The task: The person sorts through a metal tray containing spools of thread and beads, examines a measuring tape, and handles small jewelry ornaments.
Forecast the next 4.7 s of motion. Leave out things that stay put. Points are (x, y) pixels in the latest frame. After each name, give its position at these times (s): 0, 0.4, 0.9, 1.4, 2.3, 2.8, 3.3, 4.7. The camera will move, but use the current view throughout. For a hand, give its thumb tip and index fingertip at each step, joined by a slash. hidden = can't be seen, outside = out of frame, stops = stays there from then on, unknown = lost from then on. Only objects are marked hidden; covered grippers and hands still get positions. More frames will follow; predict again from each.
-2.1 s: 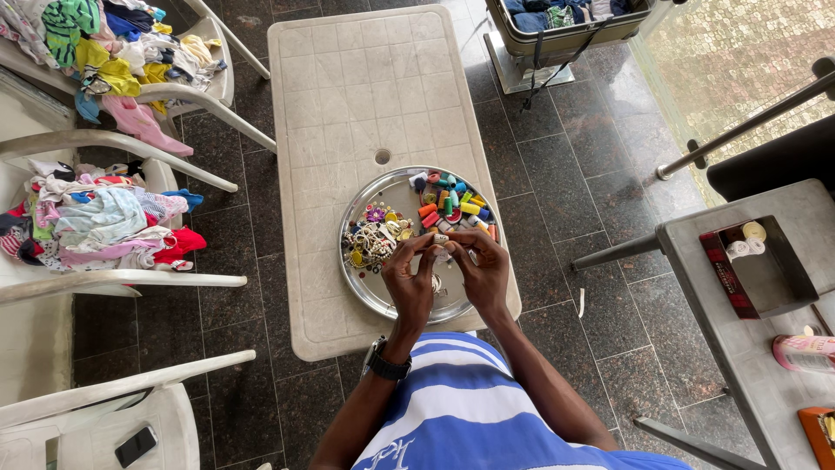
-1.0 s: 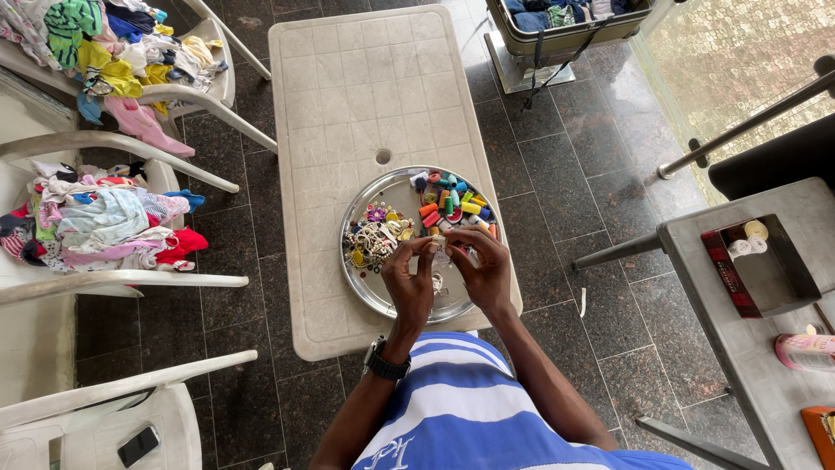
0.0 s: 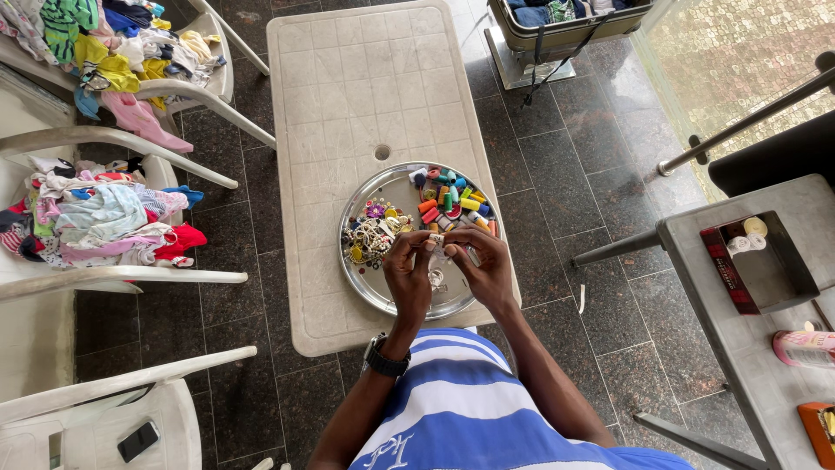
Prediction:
white measuring tape: (436, 239) (436, 243) (440, 238) (444, 240) (440, 252) (441, 258) stops
left hand: (434, 243)/(433, 234) (433, 241)/(431, 242) (433, 242)/(432, 226) (442, 249)/(440, 225) (438, 256)/(439, 242) (442, 266)/(442, 246) (440, 267)/(437, 251) (438, 266)/(435, 251)
right hand: (442, 252)/(443, 238) (436, 254)/(440, 230) (445, 245)/(443, 226) (454, 245)/(452, 231) (443, 265)/(446, 245) stops

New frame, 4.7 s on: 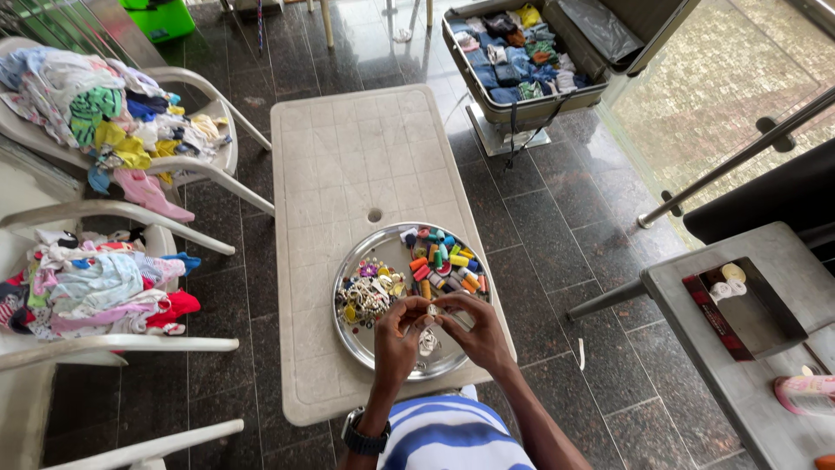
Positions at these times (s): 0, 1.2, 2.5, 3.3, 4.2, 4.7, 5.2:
left hand: (432, 318)/(428, 304) (430, 315)/(426, 302) (423, 322)/(423, 302) (417, 308)/(417, 296) (423, 312)/(421, 297) (424, 318)/(423, 302) (425, 301)/(426, 292)

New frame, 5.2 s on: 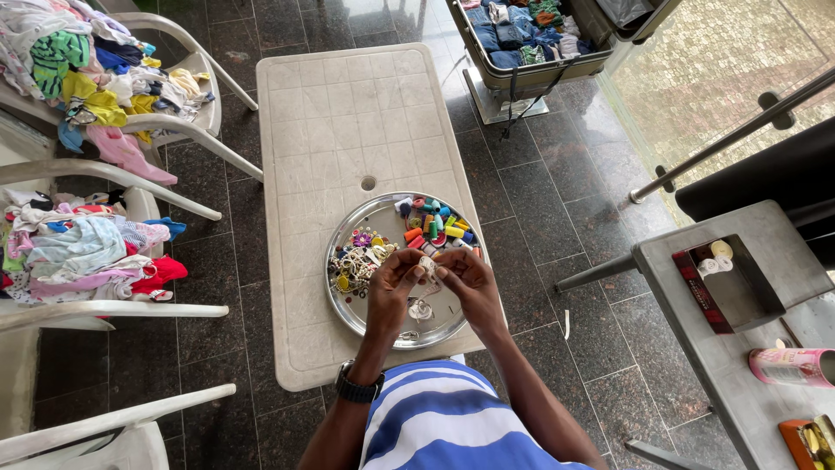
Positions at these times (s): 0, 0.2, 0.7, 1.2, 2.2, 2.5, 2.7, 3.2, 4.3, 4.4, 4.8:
left hand: (424, 269)/(425, 259) (425, 267)/(426, 255) (421, 271)/(420, 257) (422, 276)/(420, 258) (427, 287)/(427, 272) (427, 280)/(428, 266) (428, 280)/(429, 267) (424, 281)/(425, 266) (421, 289)/(420, 270) stops
right hand: (437, 274)/(436, 264) (438, 272)/(440, 265) (430, 281)/(439, 260) (430, 285)/(438, 265) (430, 292)/(432, 272) stops

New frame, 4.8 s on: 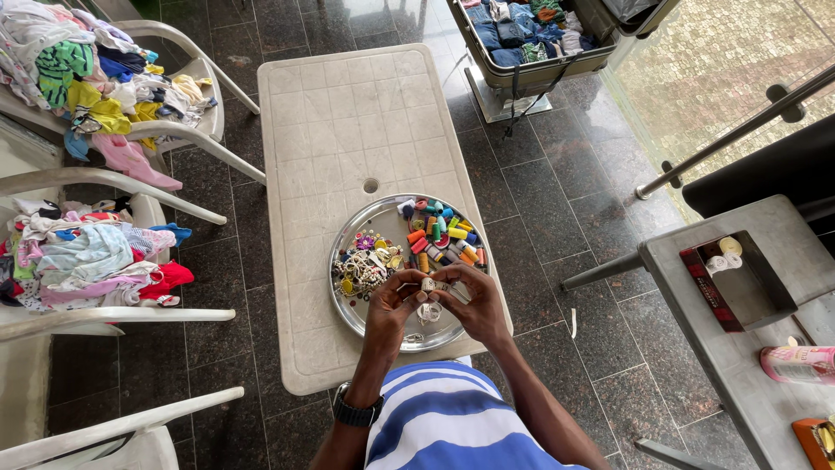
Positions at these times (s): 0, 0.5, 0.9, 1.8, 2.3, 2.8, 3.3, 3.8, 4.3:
white measuring tape: (428, 285) (427, 289) (430, 290) (446, 288) (456, 287) (465, 276) (467, 275) (457, 277) (438, 277)
left hand: (426, 294)/(425, 278) (425, 302)/(426, 278) (429, 300)/(429, 281) (443, 298)/(441, 279) (445, 297)/(450, 281) (461, 286)/(462, 265) (462, 284)/(465, 261) (453, 286)/(452, 269) (434, 287)/(431, 268)
right hand: (431, 299)/(433, 278) (430, 301)/(430, 281) (434, 303)/(433, 283) (446, 303)/(448, 283) (454, 301)/(452, 280) (466, 293)/(464, 269) (469, 289)/(467, 269) (459, 292)/(459, 269) (439, 292)/(443, 269)

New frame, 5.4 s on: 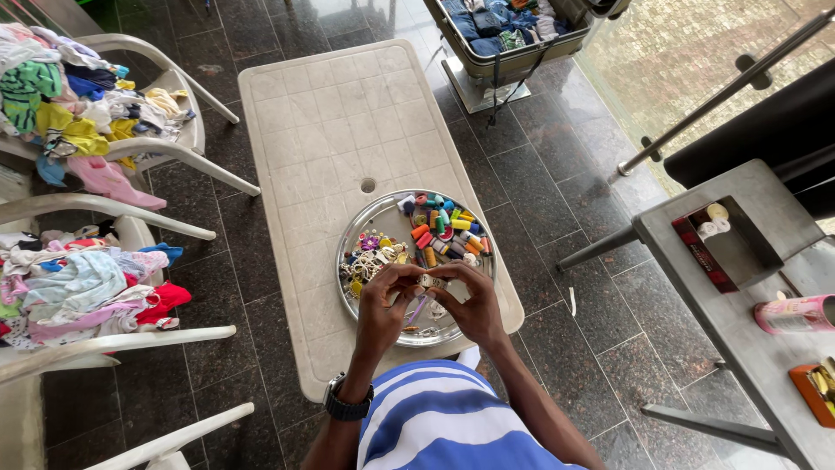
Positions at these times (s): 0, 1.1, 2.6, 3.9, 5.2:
white measuring tape: (428, 281) (445, 278) stops
left hand: (421, 290)/(424, 272) (442, 285)/(442, 270) (439, 282)/(437, 266) stops
right hand: (426, 295)/(430, 273) (448, 293)/(446, 271) stops

